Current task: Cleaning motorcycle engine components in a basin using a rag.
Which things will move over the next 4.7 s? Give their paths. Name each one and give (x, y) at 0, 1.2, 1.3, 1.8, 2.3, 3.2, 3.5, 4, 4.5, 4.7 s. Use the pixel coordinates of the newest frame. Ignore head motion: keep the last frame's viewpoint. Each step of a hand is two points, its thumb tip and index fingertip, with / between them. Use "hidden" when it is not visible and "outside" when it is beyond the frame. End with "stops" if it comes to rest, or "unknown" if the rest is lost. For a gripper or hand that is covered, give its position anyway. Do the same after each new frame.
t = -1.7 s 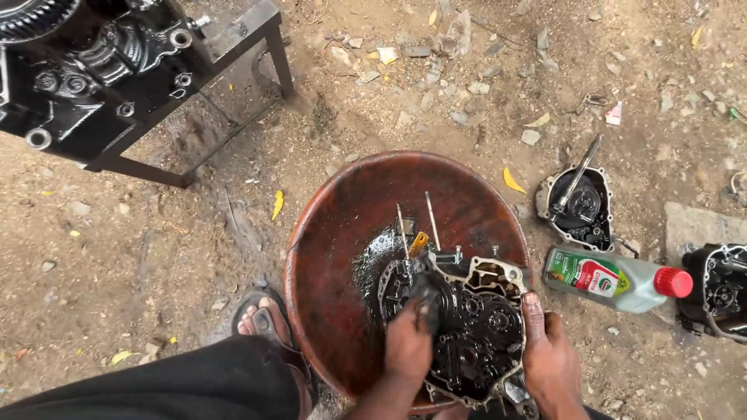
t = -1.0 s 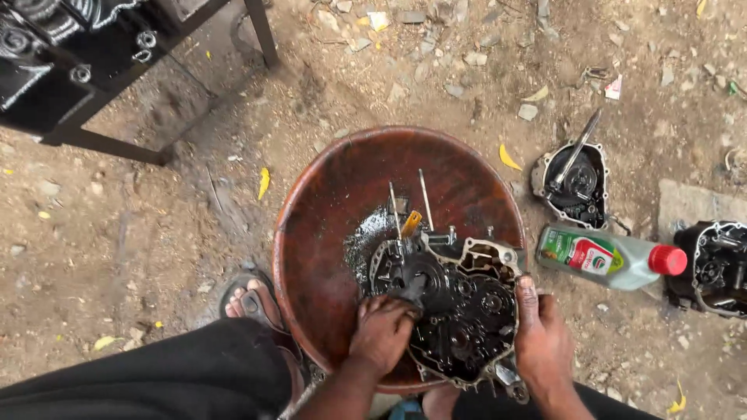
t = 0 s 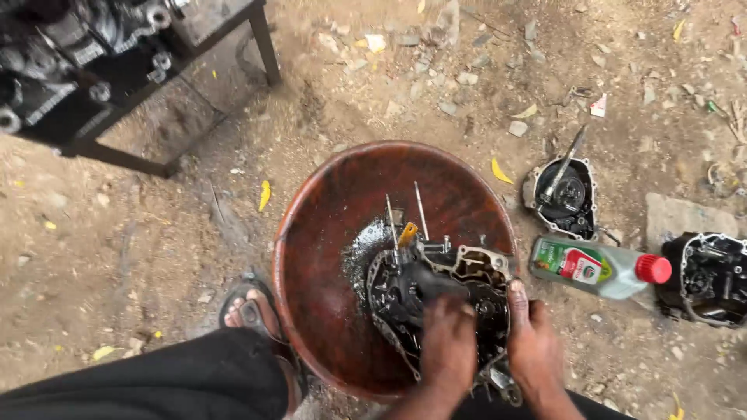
black engine crankcase half: (446, 315) (514, 330) (471, 317) (452, 364) (444, 385) (439, 324) (435, 323) (434, 321) stops
dark grey rag: (434, 286) hidden hidden (423, 346) (411, 362) (440, 296) (451, 331) (436, 358) (449, 308) (453, 325)
left hand: (459, 307)/(455, 297) (414, 342)/(413, 326) (401, 335)/(401, 317) (412, 368)/(415, 340) (409, 376)/(408, 341) (454, 319)/(439, 300) (441, 376)/(454, 345) (464, 413)/(452, 373) (469, 324)/(460, 306) (481, 368)/(473, 335)
right hand: (514, 291)/(525, 308) (378, 273)/(387, 240) (372, 271)/(383, 237) (519, 328)/(543, 331) (512, 355)/(509, 338) (509, 294)/(512, 302) (510, 299)/(519, 301) (507, 295)/(523, 302) (495, 297)/(511, 306) (499, 296)/(512, 304)

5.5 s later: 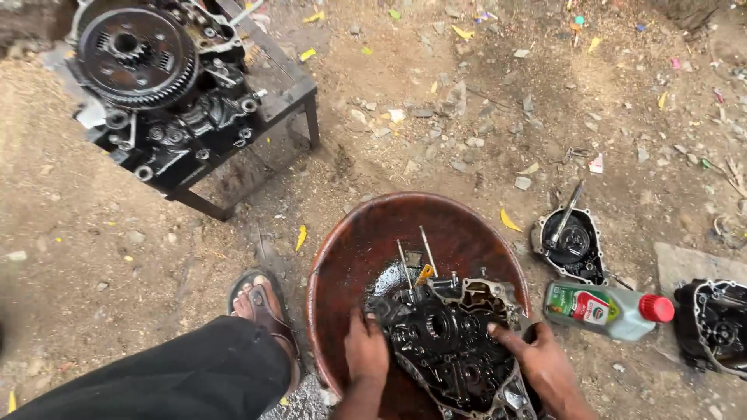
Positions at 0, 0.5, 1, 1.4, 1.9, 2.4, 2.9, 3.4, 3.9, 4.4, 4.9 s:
black engine crankcase half: (455, 348) (500, 328) (496, 303) (492, 318) (476, 356) (485, 363) (480, 357) (485, 356) (482, 355) (475, 347) (477, 350)
dark grey rag: (376, 310) (369, 302) (427, 301) (400, 324) (454, 329) (456, 294) (418, 295) (439, 287) (436, 285) (421, 314) (420, 338)
left hand: (370, 318)/(362, 309) (373, 316)/(365, 301) (435, 335)/(445, 320) (410, 353)/(417, 341) (448, 342)/(447, 325) (466, 308)/(453, 283) (427, 310)/(427, 303) (434, 296)/(431, 283) (427, 288)/(429, 286) (437, 322)/(425, 303) (418, 345)/(417, 335)
right hand: (497, 328)/(522, 337) (518, 328)/(563, 314) (511, 328)/(555, 313) (521, 342)/(556, 329) (522, 356)/(530, 370) (531, 384)/(538, 388) (530, 375)/(539, 379) (531, 377)/(542, 385) (524, 378)/(533, 376) (522, 353)/(546, 368) (525, 345)/(545, 357)

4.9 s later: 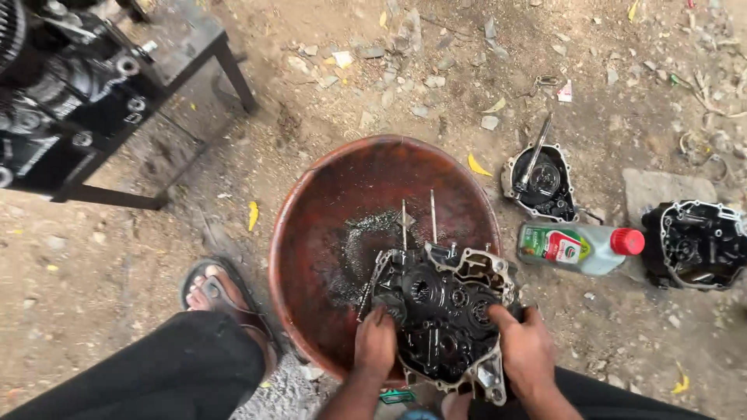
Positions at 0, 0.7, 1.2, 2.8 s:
black engine crankcase half: (444, 317) (441, 309) (443, 315) (426, 310)
dark grey rag: (388, 308) (414, 341) (449, 294) (453, 301)
left hand: (386, 316)/(385, 305) (421, 366)/(418, 342) (454, 304)/(437, 283) (473, 306)/(479, 315)

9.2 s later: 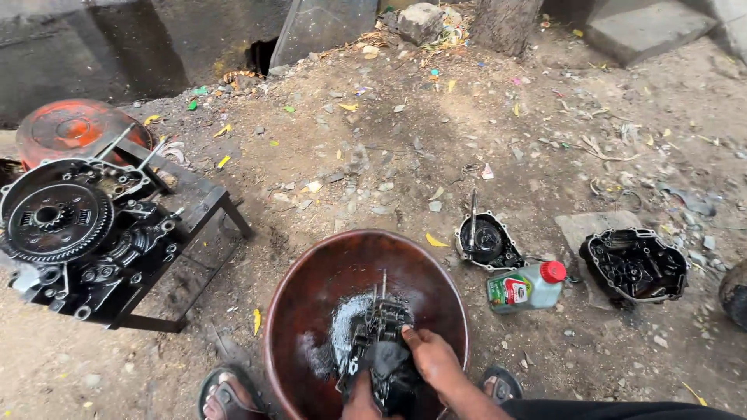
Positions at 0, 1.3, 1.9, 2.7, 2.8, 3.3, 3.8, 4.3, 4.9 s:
black engine crankcase half: (381, 350) (333, 360) (350, 339) (351, 338) (351, 338) (357, 339) (357, 330) (362, 329) (375, 321)
dark grey rag: (388, 371) (343, 329) (324, 286) (335, 339) (327, 337) (338, 343) (333, 330) (297, 261) (334, 295)
left hand: (384, 415)/(356, 360) (313, 324)/(318, 311) (334, 302)/(325, 296) (348, 316)/(348, 309) (338, 316)/(346, 305) (348, 327)/(341, 312) (324, 310)/(334, 296) (260, 245)/(262, 242) (361, 324)/(322, 278)
right hand: (405, 325)/(399, 341) (381, 375)/(385, 320) (379, 360)/(388, 305) (373, 356)/(386, 304) (373, 358)/(385, 304) (372, 362)/(381, 308) (374, 352)/(382, 302) (398, 346)/(408, 296) (413, 340)/(420, 294)

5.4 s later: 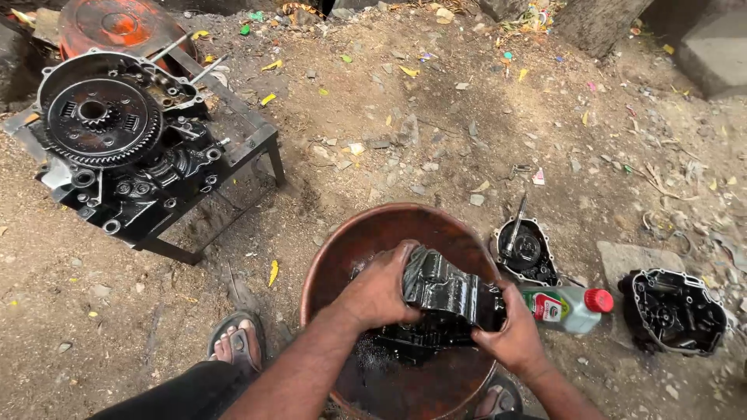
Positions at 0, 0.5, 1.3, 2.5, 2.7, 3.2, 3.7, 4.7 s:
black engine crankcase half: (441, 301) (460, 322) (479, 313) (502, 314) (502, 317) (508, 308) (481, 294) (491, 297)
dark grey rag: (414, 274) (461, 290) (439, 224) (393, 265) (413, 261) (431, 246) (407, 251) (432, 237)
left hand: (418, 316)/(413, 239) (458, 352)/(469, 274) (431, 212)/(430, 211) (381, 256)/(378, 252) (425, 262)/(424, 256) (437, 272)/(447, 254) (407, 262)/(403, 250) (438, 247)/(424, 228)
right hand: (475, 330)/(492, 283) (479, 374)/(509, 296) (529, 344)/(549, 305) (567, 347)/(586, 309) (559, 351)/(584, 305) (557, 343)/(580, 297) (534, 328)/(561, 283) (521, 317)/(541, 279)

